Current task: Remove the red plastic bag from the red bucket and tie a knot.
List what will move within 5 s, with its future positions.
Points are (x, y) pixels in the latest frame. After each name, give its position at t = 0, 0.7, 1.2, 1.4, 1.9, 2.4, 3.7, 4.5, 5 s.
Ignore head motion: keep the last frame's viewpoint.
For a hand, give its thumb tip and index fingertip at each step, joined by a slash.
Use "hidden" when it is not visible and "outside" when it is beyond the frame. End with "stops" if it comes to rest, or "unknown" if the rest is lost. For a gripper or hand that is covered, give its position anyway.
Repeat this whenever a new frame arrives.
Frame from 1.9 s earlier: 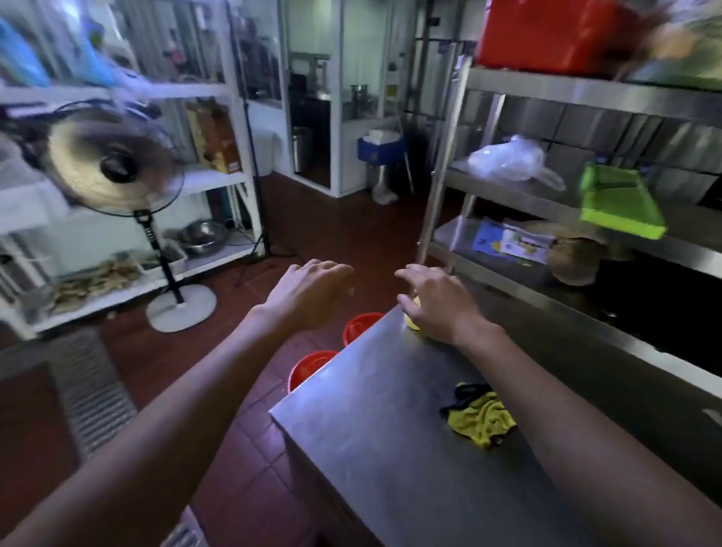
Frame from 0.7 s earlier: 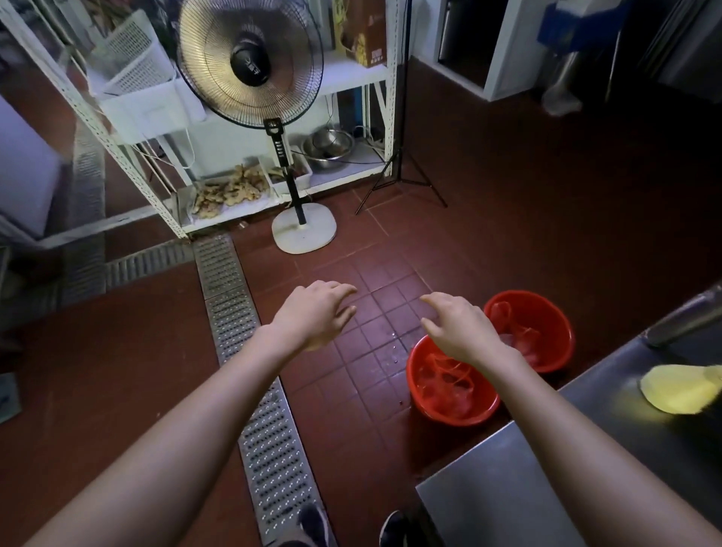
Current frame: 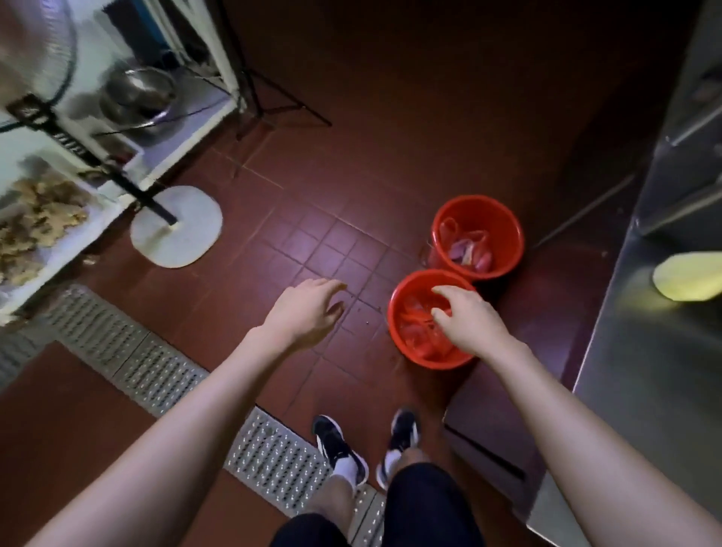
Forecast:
red plastic bag with scraps: (422, 330) (422, 330) (422, 330) (422, 330) (439, 325) (439, 325) (441, 322) (445, 316) (451, 321)
left hand: (345, 301)/(345, 283) (425, 293)/(428, 289) (428, 299)/(430, 300) (434, 307)/(438, 307) (437, 316)/(441, 317) (437, 311)/(441, 312) (447, 293)/(456, 295) (440, 294)/(449, 281) (430, 322)/(447, 294)
right hand: (435, 311)/(435, 289) (468, 334)/(474, 324) (435, 340)/(450, 333) (432, 337)/(456, 336) (423, 325)/(454, 322) (457, 334)/(452, 338) (472, 347)/(468, 340) (465, 342)/(485, 329) (470, 366)/(487, 361)

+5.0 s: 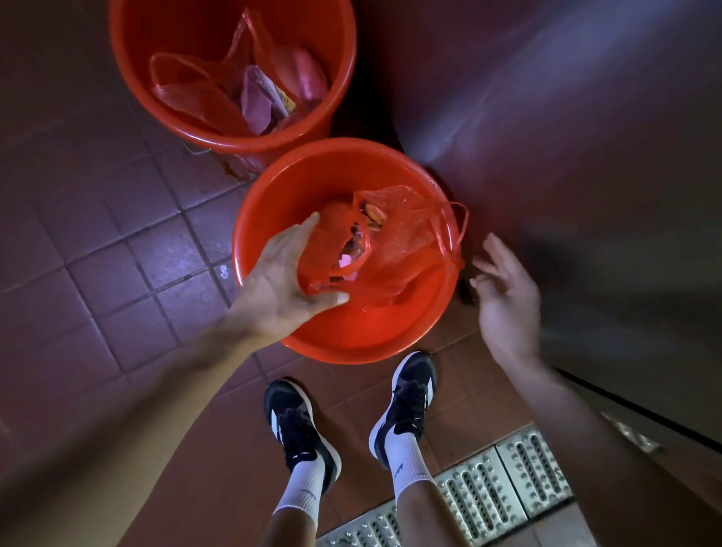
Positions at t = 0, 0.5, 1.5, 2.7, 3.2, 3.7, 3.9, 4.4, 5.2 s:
red plastic bag with scraps: (378, 248) (377, 244) (370, 242) (348, 258) (352, 263) (357, 259) (356, 261) (351, 257) (346, 258)
left hand: (349, 298)/(314, 211) (346, 263)/(355, 186) (353, 236)/(362, 230) (337, 233)/(334, 249) (341, 247)/(337, 259) (347, 260)/(353, 261) (338, 252)/(332, 272) (344, 251)/(345, 270) (329, 247)/(311, 251)
right hand: (481, 274)/(495, 234) (419, 223)/(424, 179) (395, 211)/(404, 233) (360, 264)/(361, 236) (377, 255)/(368, 246) (385, 258)/(373, 246) (383, 255)/(381, 232) (360, 261)/(361, 257) (373, 269)/(373, 256)

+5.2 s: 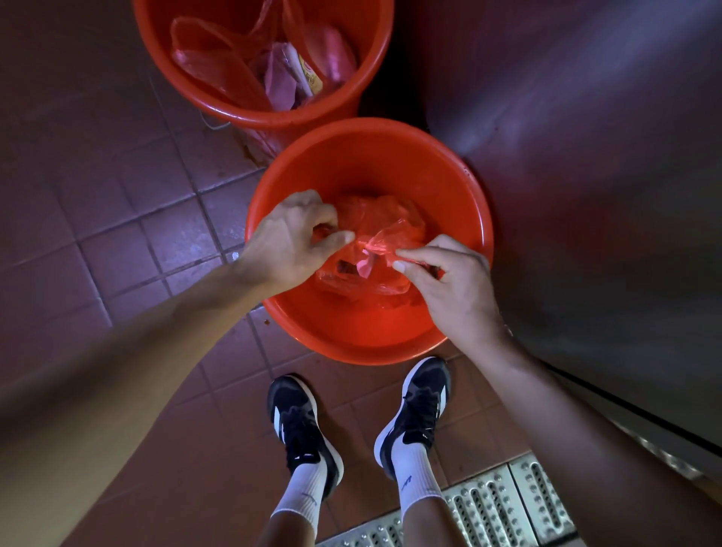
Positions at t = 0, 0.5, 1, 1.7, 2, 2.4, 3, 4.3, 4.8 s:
red plastic bag with scraps: (369, 247) (366, 248) (371, 249) (374, 252) (375, 251) (369, 252) (369, 253) (340, 258) (365, 247)
left hand: (350, 234)/(331, 237) (332, 224)/(345, 211) (291, 220)/(295, 213) (366, 221)/(354, 222) (340, 237)/(348, 216) (329, 245)/(328, 244) (310, 231)/(305, 229) (234, 203)/(248, 166) outside
right hand: (398, 261)/(398, 246) (398, 259)/(378, 246) (443, 263)/(431, 265) (405, 264)/(409, 264) (408, 267)/(391, 259) (379, 265)/(383, 255) (434, 269)/(423, 274) (355, 212)/(342, 175) (154, 91)/(174, 68)

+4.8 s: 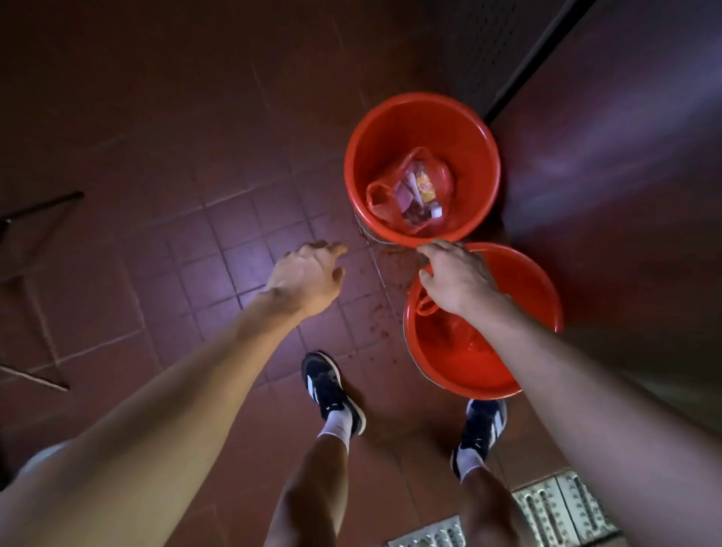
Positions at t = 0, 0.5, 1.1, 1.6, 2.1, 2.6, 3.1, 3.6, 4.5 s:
red plastic bag with pink packaging: (411, 192) (411, 192) (411, 192) (411, 192) (408, 198) (407, 185) (418, 178) (414, 177) (412, 186)
left hand: (340, 265)/(343, 245) (376, 170)/(382, 162) (409, 134)/(422, 132) (405, 148)/(422, 144) (436, 174)/(445, 176) (440, 159)/(431, 164) (443, 128)/(435, 140) (435, 142)/(427, 150) (417, 172)/(447, 152)
right hand: (422, 270)/(420, 250) (449, 223)/(448, 202) (422, 207)/(428, 193) (387, 220)/(403, 202) (380, 212)/(384, 197) (422, 199)/(422, 193) (460, 191)/(456, 190) (456, 189)/(474, 177) (419, 183)/(465, 167)

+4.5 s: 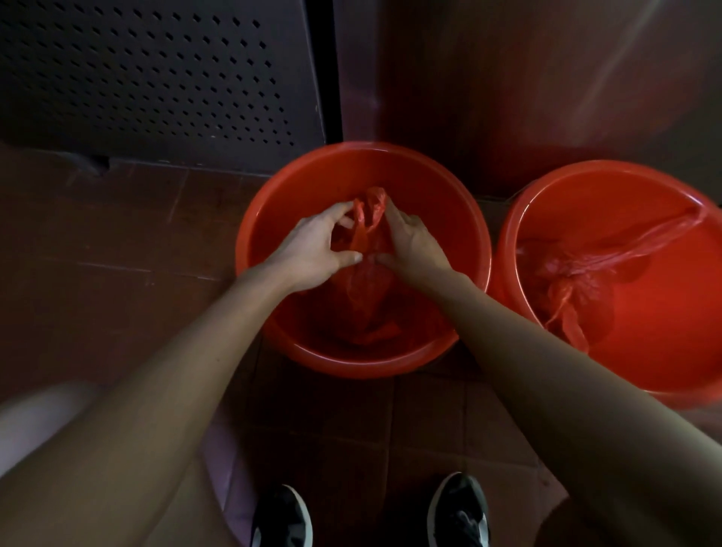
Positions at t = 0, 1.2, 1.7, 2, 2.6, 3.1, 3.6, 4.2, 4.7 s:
left hand: (362, 255)/(357, 202) (361, 233)/(369, 233) (366, 224)/(361, 239) (369, 233)/(364, 253) (370, 236)/(375, 244) (346, 231)/(360, 231) (354, 228)/(354, 225) (335, 234)/(345, 235) (345, 239)/(353, 232)
right hand: (371, 261)/(385, 192) (369, 245)/(372, 248) (379, 248)/(384, 237) (384, 242)/(377, 209) (382, 238)/(381, 249) (361, 247)/(363, 232) (377, 236)/(376, 232) (373, 252)/(374, 246) (381, 235)/(375, 235)

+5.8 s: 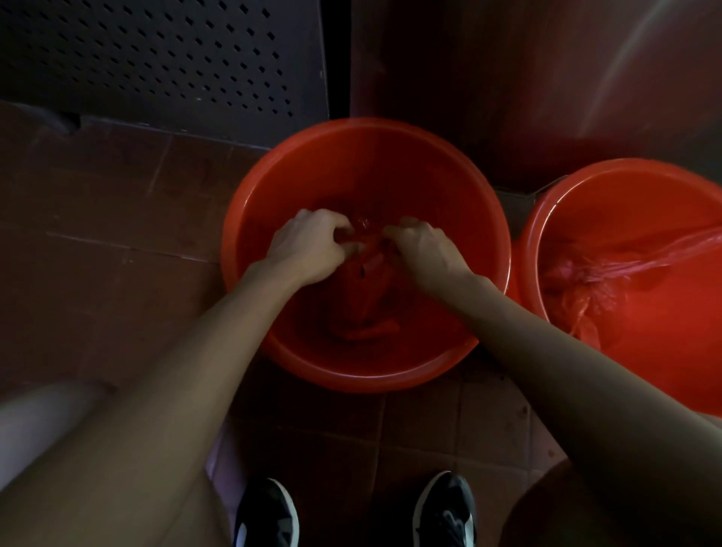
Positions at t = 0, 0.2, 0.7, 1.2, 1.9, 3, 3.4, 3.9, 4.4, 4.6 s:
red plastic bag with pink packaging: (363, 282) (360, 281) (357, 277) (357, 278) (363, 275) (365, 267) stops
left hand: (365, 240)/(362, 232) (352, 230)/(363, 231) (322, 208)/(330, 213) (316, 213)/(323, 218) (357, 216)/(353, 197) (366, 188)/(372, 189) (361, 217)/(376, 185) (365, 193)/(380, 184) (362, 190)/(361, 198) (359, 188)/(361, 201)
right hand: (382, 247)/(378, 234) (383, 240)/(390, 241) (403, 242)/(397, 250) (416, 254)/(406, 260) (408, 235)/(411, 239) (405, 198)/(401, 204) (408, 194)/(401, 199) stops

